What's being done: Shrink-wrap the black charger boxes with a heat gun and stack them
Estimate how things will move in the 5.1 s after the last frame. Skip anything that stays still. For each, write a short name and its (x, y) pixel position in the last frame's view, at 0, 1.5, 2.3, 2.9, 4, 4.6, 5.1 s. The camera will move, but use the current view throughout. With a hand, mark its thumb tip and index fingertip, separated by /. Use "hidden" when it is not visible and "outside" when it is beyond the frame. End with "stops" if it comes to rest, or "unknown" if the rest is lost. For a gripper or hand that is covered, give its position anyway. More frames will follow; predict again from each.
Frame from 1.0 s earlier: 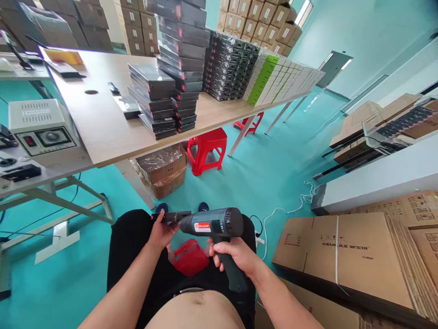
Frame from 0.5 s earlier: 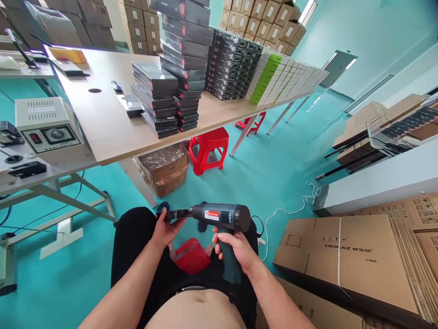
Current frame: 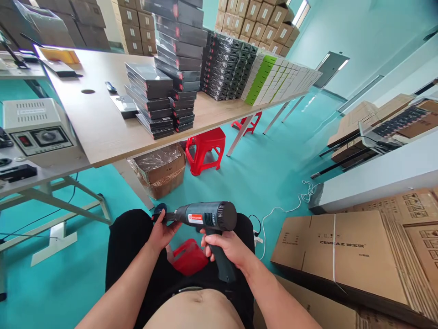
dark teal heat gun: (211, 218) (232, 215) (231, 227) (233, 217) (220, 228) (238, 221) (231, 213)
black charger box: (172, 218) (176, 217) (171, 218) (181, 231) hidden (176, 223) (179, 226)
left hand: (168, 211)/(172, 213) (170, 219)/(174, 213) (168, 223)/(168, 218) (176, 227)/(178, 226) unknown
right hand: (209, 239)/(203, 235) (227, 230)/(221, 227) (232, 247)/(223, 244) (232, 234)/(223, 231) (222, 252)/(216, 248) (240, 233)/(231, 232) (232, 224)/(223, 224)

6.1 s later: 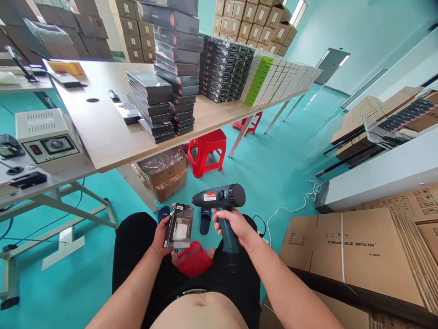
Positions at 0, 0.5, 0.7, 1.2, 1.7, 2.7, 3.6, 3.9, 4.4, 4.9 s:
dark teal heat gun: (222, 198) (222, 212) (219, 230) (216, 225) (227, 217) (239, 222) (236, 229) (232, 218) (226, 210) (234, 243)
black charger box: (180, 226) (178, 223) (177, 225) (172, 220) (179, 218) (173, 219) (175, 222) (184, 231) (183, 234) (184, 230)
left hand: (172, 217)/(181, 219) (172, 216)/(180, 218) (170, 216)/(180, 217) (169, 212)/(178, 214) (166, 213)/(174, 215) (169, 224)/(171, 218) (170, 224)/(174, 217) (177, 228)/(181, 224) (178, 229)/(182, 226) unknown
right hand: (216, 214)/(213, 213) (224, 234)/(220, 232) (225, 250)/(219, 247) (219, 245)/(211, 242) (222, 234)/(218, 233) (239, 238)/(230, 235) (232, 251)/(225, 249) (229, 238)/(221, 234) (224, 229)/(217, 227) (237, 270)/(228, 266)

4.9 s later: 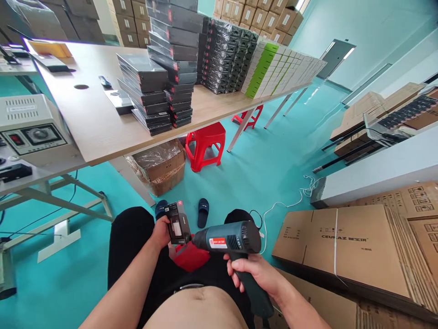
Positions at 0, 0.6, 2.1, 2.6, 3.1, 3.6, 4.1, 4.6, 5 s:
dark teal heat gun: (231, 239) (240, 225) (223, 250) (248, 219) (241, 218) (227, 219) (221, 219) (229, 219) (227, 219)
black charger box: (181, 226) (182, 222) (168, 223) (190, 220) (189, 220) (183, 222) stops
right hand: (234, 266)/(226, 262) (239, 247)/(231, 242) (234, 276)/(224, 271) (249, 235)/(240, 233) (242, 234)/(234, 232) (225, 240)/(218, 237) (220, 242)/(215, 242) (228, 235)/(223, 233) (229, 235)/(222, 232)

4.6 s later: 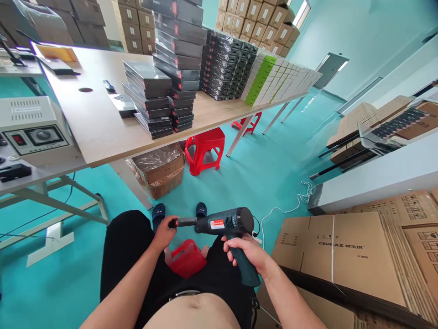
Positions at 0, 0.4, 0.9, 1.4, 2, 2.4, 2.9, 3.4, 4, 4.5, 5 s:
dark teal heat gun: (229, 223) (227, 223) (232, 221) (229, 221) (217, 244) (225, 241) (218, 204) (220, 204) (207, 242) (224, 203) (203, 207)
black charger box: (183, 222) (182, 221) (186, 220) (179, 225) (173, 226) (170, 225) (174, 226) (176, 225) (165, 217) (172, 225) (173, 230)
left hand: (175, 229)/(181, 218) (175, 228)/(181, 217) (174, 228)/(180, 216) (173, 227)/(176, 220) (165, 222)/(169, 218) (164, 218)/(172, 214) (169, 215)/(181, 219) (170, 215)/(178, 216) (162, 220)/(167, 213) (163, 211)/(180, 212) (167, 214)/(178, 214)
right hand: (228, 239)/(222, 238) (228, 239)/(222, 236) (225, 239)/(220, 236) (230, 239)/(221, 236) (223, 272)/(216, 267) (228, 270)/(217, 265) (218, 224)/(212, 222) (219, 226)/(215, 223) (217, 269)/(205, 264) (221, 219)/(215, 217) (206, 228)/(201, 225)

